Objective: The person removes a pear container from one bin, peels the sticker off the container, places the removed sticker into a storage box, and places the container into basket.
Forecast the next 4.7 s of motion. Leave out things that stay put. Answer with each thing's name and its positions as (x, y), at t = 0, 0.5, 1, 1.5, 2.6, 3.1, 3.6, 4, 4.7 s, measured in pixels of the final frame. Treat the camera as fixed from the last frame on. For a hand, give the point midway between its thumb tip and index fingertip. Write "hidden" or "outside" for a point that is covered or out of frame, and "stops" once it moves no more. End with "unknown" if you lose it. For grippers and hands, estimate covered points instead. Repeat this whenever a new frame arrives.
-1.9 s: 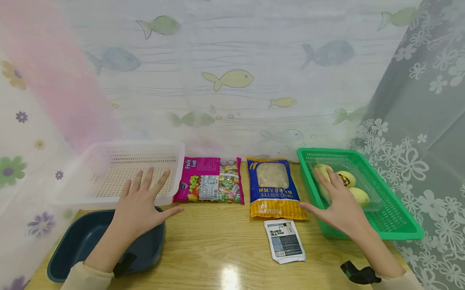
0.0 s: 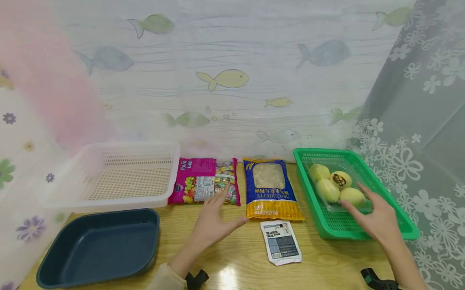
left hand: (236, 199) (261, 205) (285, 213) (302, 213) (320, 215) (324, 214) (324, 213) unknown
right hand: (349, 191) (353, 191) (356, 189) (362, 188) (362, 185) (359, 185) (359, 187) stops

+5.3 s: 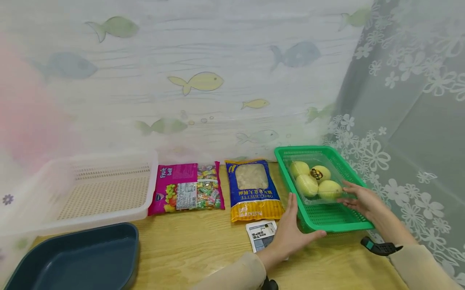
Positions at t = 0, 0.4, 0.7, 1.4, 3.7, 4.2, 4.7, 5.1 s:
clear plastic container of pears: (315, 180) (317, 178) (318, 177) (326, 171) (323, 177) (322, 176) (319, 173) (318, 167)
black and gold sticker: (316, 173) (319, 171) (320, 170) (328, 164) (328, 167) (326, 168) (324, 162) (324, 157)
left hand: (307, 209) (306, 209) (307, 209) (306, 209) (281, 150) stops
right hand: (342, 183) (343, 182) (345, 181) (354, 178) (363, 178) unknown

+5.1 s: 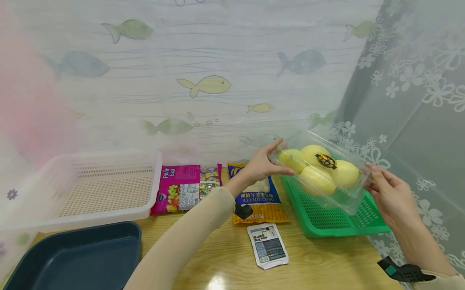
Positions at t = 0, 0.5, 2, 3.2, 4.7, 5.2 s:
clear plastic container of pears: (320, 171) (324, 172) (315, 163) (302, 170) (269, 185) (252, 193)
black and gold sticker: (326, 161) (329, 161) (319, 155) (309, 160) (275, 175) (258, 185)
left hand: (285, 153) (288, 161) (281, 159) (271, 167) (235, 187) (218, 198)
right hand: (365, 166) (368, 164) (350, 174) (334, 179) (302, 189) (285, 197)

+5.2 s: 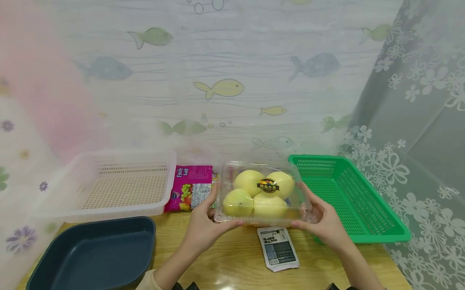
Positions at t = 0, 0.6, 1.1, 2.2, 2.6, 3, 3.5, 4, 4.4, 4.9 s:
clear plastic container of pears: (262, 194) (243, 205) (232, 215) (217, 243) stops
black and gold sticker: (268, 186) (247, 197) (236, 207) (220, 236) (221, 242) stops
left hand: (229, 198) (209, 214) (198, 225) (181, 251) (180, 258) (181, 258) (182, 257) (181, 258) (182, 235) (190, 234)
right hand: (295, 200) (273, 210) (263, 219) (246, 247) (245, 253) (246, 253) (246, 253) (250, 248) (258, 238) (264, 234)

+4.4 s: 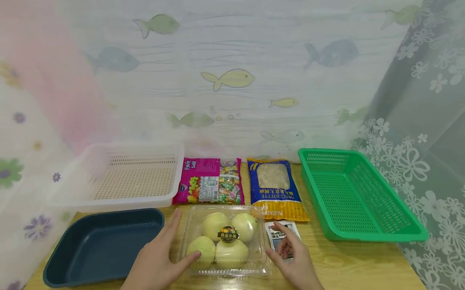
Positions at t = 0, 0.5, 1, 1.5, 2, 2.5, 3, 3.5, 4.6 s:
left hand: (190, 229) (198, 228) (200, 237) stops
right hand: (266, 234) (272, 230) (264, 211) (236, 207) (226, 219) (228, 228) (227, 232) (226, 232) (230, 227)

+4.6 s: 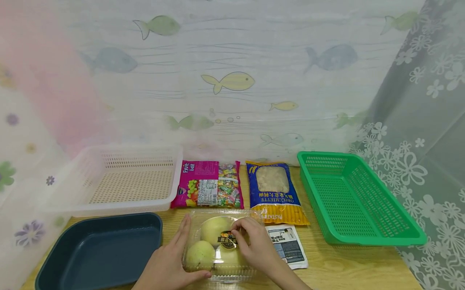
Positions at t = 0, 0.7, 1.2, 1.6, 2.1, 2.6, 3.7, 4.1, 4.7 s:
left hand: (200, 240) (200, 241) (200, 240) (200, 241) (200, 241) (200, 241) (200, 239) (195, 240) (154, 231)

